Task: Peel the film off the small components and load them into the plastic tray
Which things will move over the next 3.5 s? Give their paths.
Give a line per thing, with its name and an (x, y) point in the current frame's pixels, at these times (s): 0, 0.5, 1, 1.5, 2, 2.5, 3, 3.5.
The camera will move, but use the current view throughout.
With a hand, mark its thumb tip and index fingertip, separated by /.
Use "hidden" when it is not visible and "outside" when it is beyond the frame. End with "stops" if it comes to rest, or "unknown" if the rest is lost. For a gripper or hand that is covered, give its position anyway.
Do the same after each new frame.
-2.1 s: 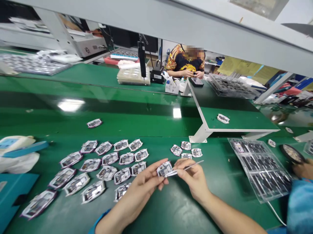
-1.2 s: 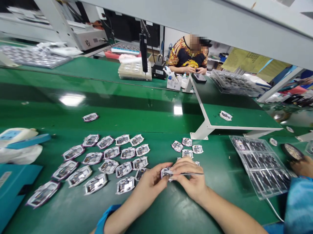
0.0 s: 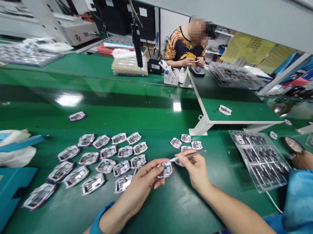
right hand: (178, 157)/(179, 157) (175, 160)/(177, 161) (175, 161)/(177, 161) (175, 161)/(177, 161) (174, 161)/(176, 162) (176, 161)/(176, 161) (173, 162)/(174, 163) (175, 160)/(176, 161)

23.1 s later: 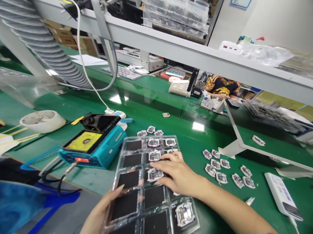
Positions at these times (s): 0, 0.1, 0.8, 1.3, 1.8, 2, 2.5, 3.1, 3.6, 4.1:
clear plastic tray with black pockets: (151, 184) (150, 183) (153, 169) (155, 157) (159, 126) (153, 130) (165, 141) (160, 131) (160, 130) (157, 131)
small white and purple component: (154, 142) (153, 141) (153, 131) (154, 122) (151, 98) (147, 98) (163, 112) (155, 105) (154, 105) (152, 105)
small white and purple component: (155, 156) (154, 155) (155, 142) (156, 130) (154, 105) (150, 107) (165, 120) (158, 112) (158, 112) (155, 112)
small white and purple component: (155, 174) (154, 172) (156, 156) (158, 142) (158, 113) (154, 117) (167, 130) (161, 120) (161, 121) (158, 121)
small white and purple component: (159, 133) (159, 133) (169, 129) (161, 156) (162, 124) (158, 129) (170, 142) (164, 130) stops
small white and purple component: hidden hidden hidden hidden hidden (171, 157) (183, 175) (168, 142) (169, 141) (166, 142)
small white and purple component: hidden hidden hidden hidden (152, 168) (152, 168) (149, 170) (147, 172) (140, 167) (154, 173)
right hand: (157, 179)/(152, 161) (167, 148)/(164, 138) (166, 132)/(165, 127) (193, 144)/(190, 134) (160, 161)/(162, 152) (168, 163)/(170, 157) (187, 181)/(180, 172) (150, 179)/(151, 168) (131, 177)/(140, 164) (149, 181)/(153, 172)

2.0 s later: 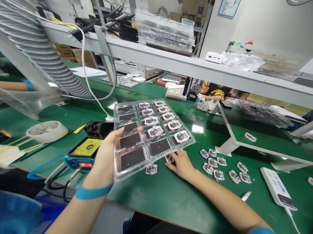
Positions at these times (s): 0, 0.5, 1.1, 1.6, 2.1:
clear plastic tray with black pockets: (151, 133) (162, 143) (158, 133) (157, 133) (155, 134)
small white and purple component: (144, 105) (159, 117) (152, 110) (151, 111) (149, 110)
small white and purple component: (147, 112) (161, 124) (155, 117) (155, 117) (152, 117)
small white and purple component: (151, 121) (164, 133) (158, 124) (158, 124) (156, 124)
small white and purple component: (156, 132) (167, 143) (161, 133) stops
small white and purple component: (169, 159) (178, 170) (165, 144) (167, 143) (164, 143)
small white and purple component: (152, 170) (149, 171) (147, 174) (140, 170) (154, 174)
left hand: (127, 130)/(137, 124) (147, 139)/(152, 132) (139, 131)/(146, 125) (142, 130)/(148, 125) (138, 131)/(144, 125)
right hand: (167, 164)/(169, 159) (182, 176)/(175, 167) (150, 180)/(151, 170) (133, 179)/(141, 167) (149, 182)/(153, 174)

